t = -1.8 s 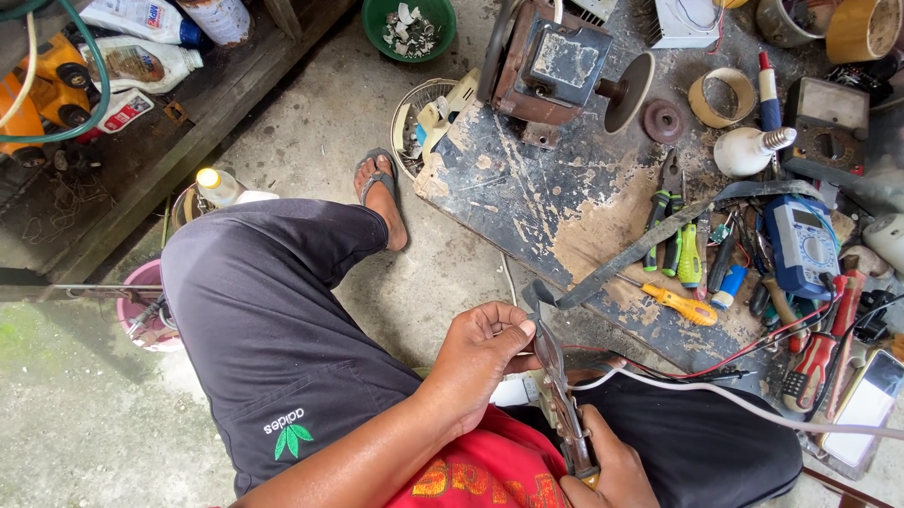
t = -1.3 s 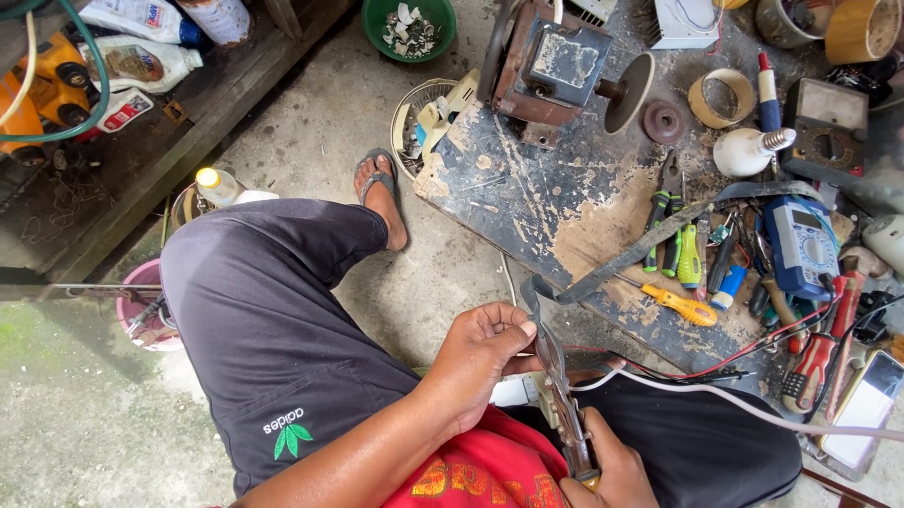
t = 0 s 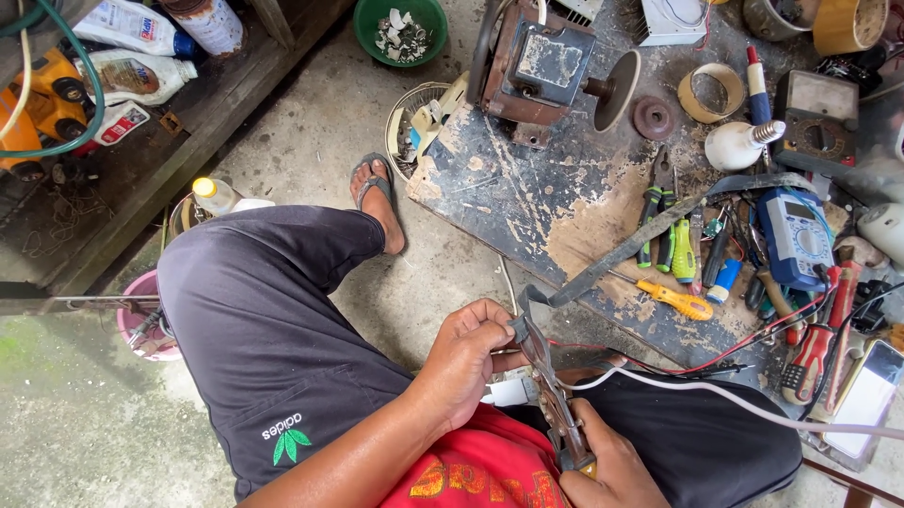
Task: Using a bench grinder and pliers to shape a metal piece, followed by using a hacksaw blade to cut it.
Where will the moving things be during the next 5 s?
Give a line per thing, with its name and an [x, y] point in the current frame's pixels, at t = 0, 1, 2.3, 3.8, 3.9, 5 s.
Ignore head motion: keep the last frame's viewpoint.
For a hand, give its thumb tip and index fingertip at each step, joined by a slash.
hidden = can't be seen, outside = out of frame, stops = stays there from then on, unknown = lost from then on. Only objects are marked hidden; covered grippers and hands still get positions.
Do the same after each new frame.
left hand: [507, 332]/[505, 327] [519, 325]/[507, 323] [511, 330]/[498, 324] [523, 330]/[511, 328] stops

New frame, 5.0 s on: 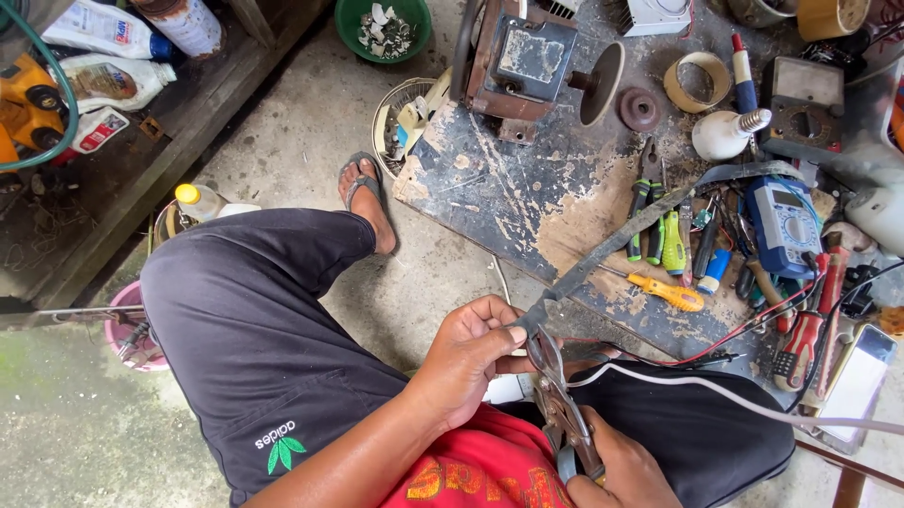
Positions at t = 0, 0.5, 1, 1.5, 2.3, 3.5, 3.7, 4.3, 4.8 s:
tin snips with yellow handle: [561, 416] [557, 420] [590, 479] [585, 479] [578, 471] [578, 460] [580, 461] [569, 456] [568, 448]
long dark rubber strip: [643, 220] [645, 217] [647, 231] [670, 236] [661, 237] [650, 240] stops
left hand: [520, 336]/[511, 328] [504, 336]/[484, 325] [502, 341]/[506, 316] [576, 375]/[578, 376] [546, 383]/[562, 383] [547, 382]/[552, 381] [542, 382]/[554, 379] [549, 377]/[552, 377] [547, 377]/[551, 376]
right hand: [583, 482]/[565, 413] [578, 493]/[570, 423] outside/[605, 482] outside/[592, 488] outside/[590, 484] outside/[592, 480] outside/[596, 478] outside/[578, 468] outside/[583, 463]

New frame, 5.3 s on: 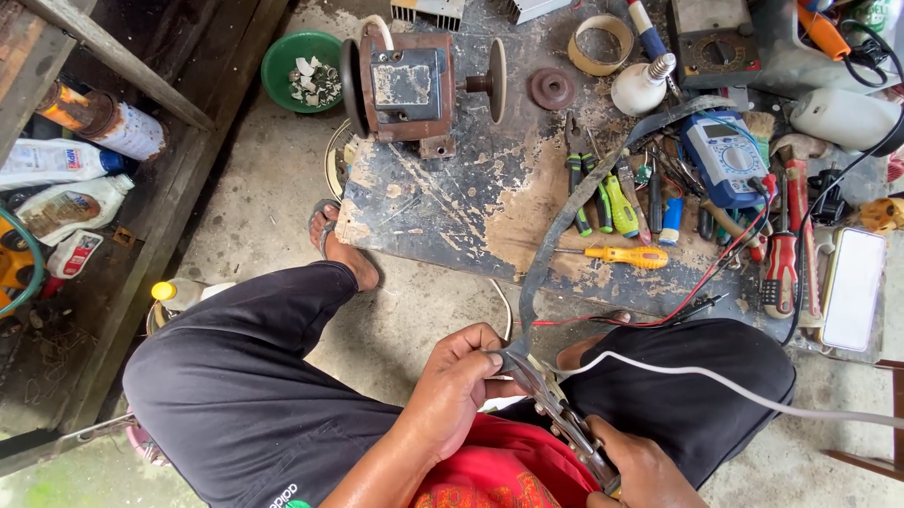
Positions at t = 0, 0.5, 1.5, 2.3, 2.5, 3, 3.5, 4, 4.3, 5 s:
tin snips with yellow handle: [566, 421] [569, 422] hidden [646, 181] [615, 238] [577, 271] [576, 273] [635, 177] [635, 178] [638, 197]
long dark rubber strip: [575, 203] [576, 203] [597, 188] stops
small dark rubber piece: hidden hidden [428, 327] [433, 339] [466, 333] [498, 299] hidden hidden hidden hidden
left hand: [498, 363]/[496, 363] [498, 366]/[490, 367] [427, 334]/[424, 336] [436, 347]/[423, 351] [469, 340]/[465, 328] [529, 297]/[528, 278] [519, 292]/[522, 283] [371, 277]/[385, 269] [365, 291]/[376, 283] [481, 390]/[495, 379]

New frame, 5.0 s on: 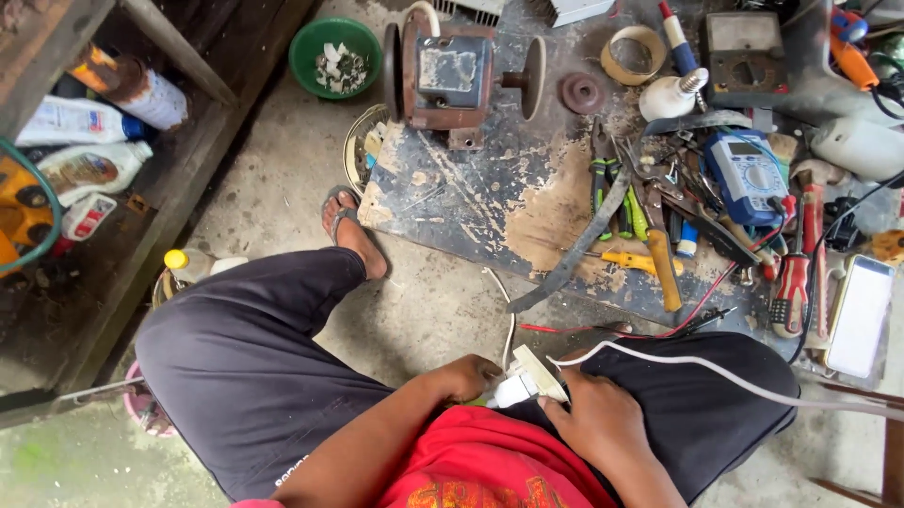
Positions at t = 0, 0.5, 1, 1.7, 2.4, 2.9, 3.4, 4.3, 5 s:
small dark rubber piece: hidden hidden hidden hidden hidden hidden hidden [467, 250] [493, 192]
cream power strip with white charger: [540, 375] [532, 371] [553, 360] [575, 346] [823, 365] [761, 278] [746, 286] [736, 291] [736, 291]
white plug with cord: [497, 381] [502, 365] [526, 364] [520, 365] [439, 309] [443, 336] [455, 360] stops
left hand: [482, 384]/[496, 375] [502, 381]/[499, 371] [530, 380]/[524, 368] [525, 383]/[521, 369] [448, 320]/[432, 319] [451, 346]/[438, 341] [452, 262]/[446, 257] [474, 239]/[485, 191] [468, 115]/[467, 27]
right hand: [549, 403]/[569, 388] [561, 407]/[575, 389] [569, 380]/[576, 379] [582, 374]/[588, 358] [829, 395]/[835, 365] [784, 303]/[791, 275] [758, 305]/[777, 281] [598, 297]/[599, 282] [504, 198]/[499, 194]

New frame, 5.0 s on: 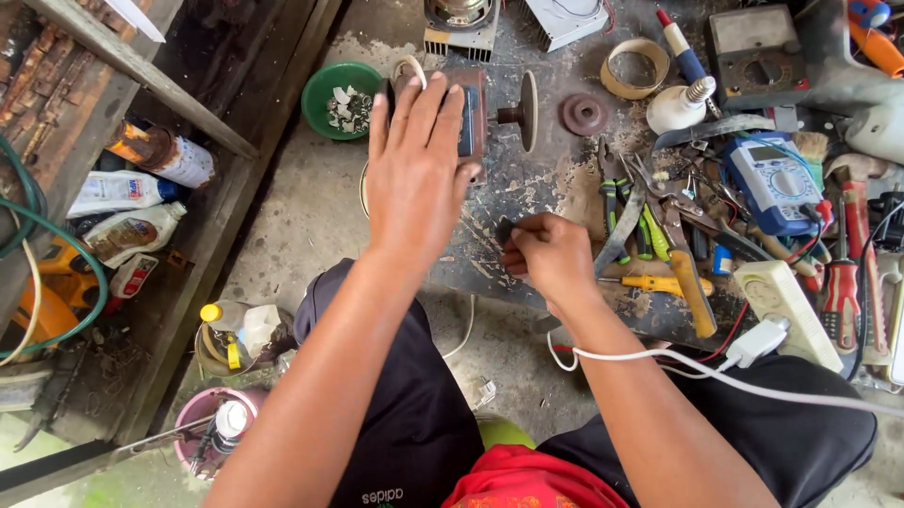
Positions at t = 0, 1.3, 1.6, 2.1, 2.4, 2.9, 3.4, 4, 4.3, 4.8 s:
tin snips with yellow handle: [672, 226] [672, 226] [672, 226] [672, 226] [672, 226] [672, 226] [672, 226] [788, 169] outside [653, 499]
small dark rubber piece: [506, 230] [474, 183] hidden hidden hidden hidden hidden hidden hidden hidden
rusty bench grinder: [445, 124] [444, 103] [445, 102] [449, 126] [449, 124] [435, 116] stops
left hand: [468, 167]/[455, 89] [437, 116]/[449, 24] [442, 123]/[448, 32] [441, 152]/[450, 75] [439, 161]/[454, 74] [502, 250]/[510, 227] [513, 329]/[520, 308] [541, 335]/[545, 340] [529, 300]/[539, 309] [550, 321]/[556, 309]
right hand: [517, 235]/[512, 232] [472, 185]/[471, 185] [474, 187]/[476, 186] [495, 226]/[488, 223] [558, 276]/[552, 256] [764, 314]/[772, 295] [681, 285]/[737, 214] [784, 242]/[846, 162] outside outside/[685, 503]

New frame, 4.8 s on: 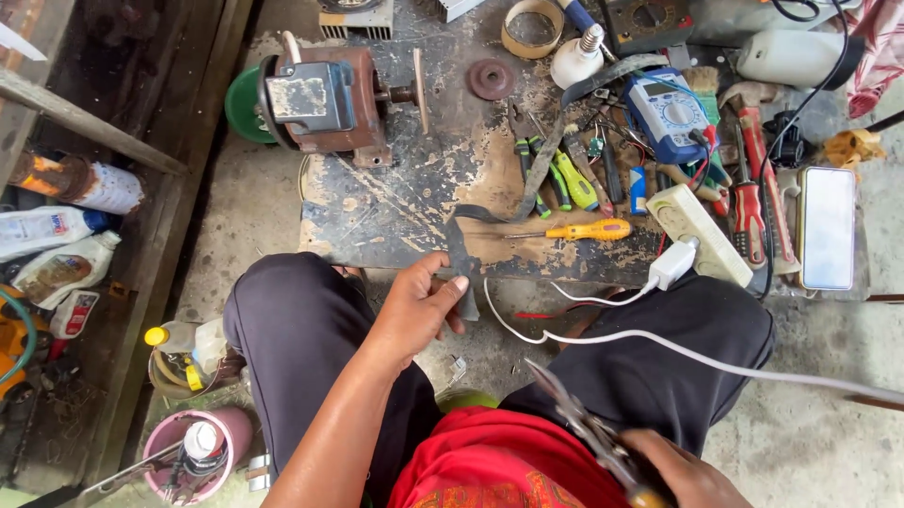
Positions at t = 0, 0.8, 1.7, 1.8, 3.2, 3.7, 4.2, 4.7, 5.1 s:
tin snips with yellow handle: [600, 444] [541, 390] [534, 391] [534, 393] [533, 394] [531, 396] [533, 392] [539, 389] [542, 397]
long dark rubber strip: [538, 172] [526, 183] stops
left hand: [461, 286]/[468, 274] [444, 335]/[468, 324] [443, 343]/[456, 348] [443, 342]/[454, 349] [453, 352]/[463, 352] [448, 356]/[464, 360] [456, 348]/[472, 337] [470, 340]/[478, 316] [472, 346]/[481, 323]
right hand: [641, 491]/[625, 441] [571, 451]/[555, 407] [570, 456]/[550, 402] [570, 455]/[552, 410] [569, 462]/[548, 399] [568, 465]/[546, 401] [567, 457]/[554, 399] [564, 451]/[560, 402] [574, 465]/[546, 419]

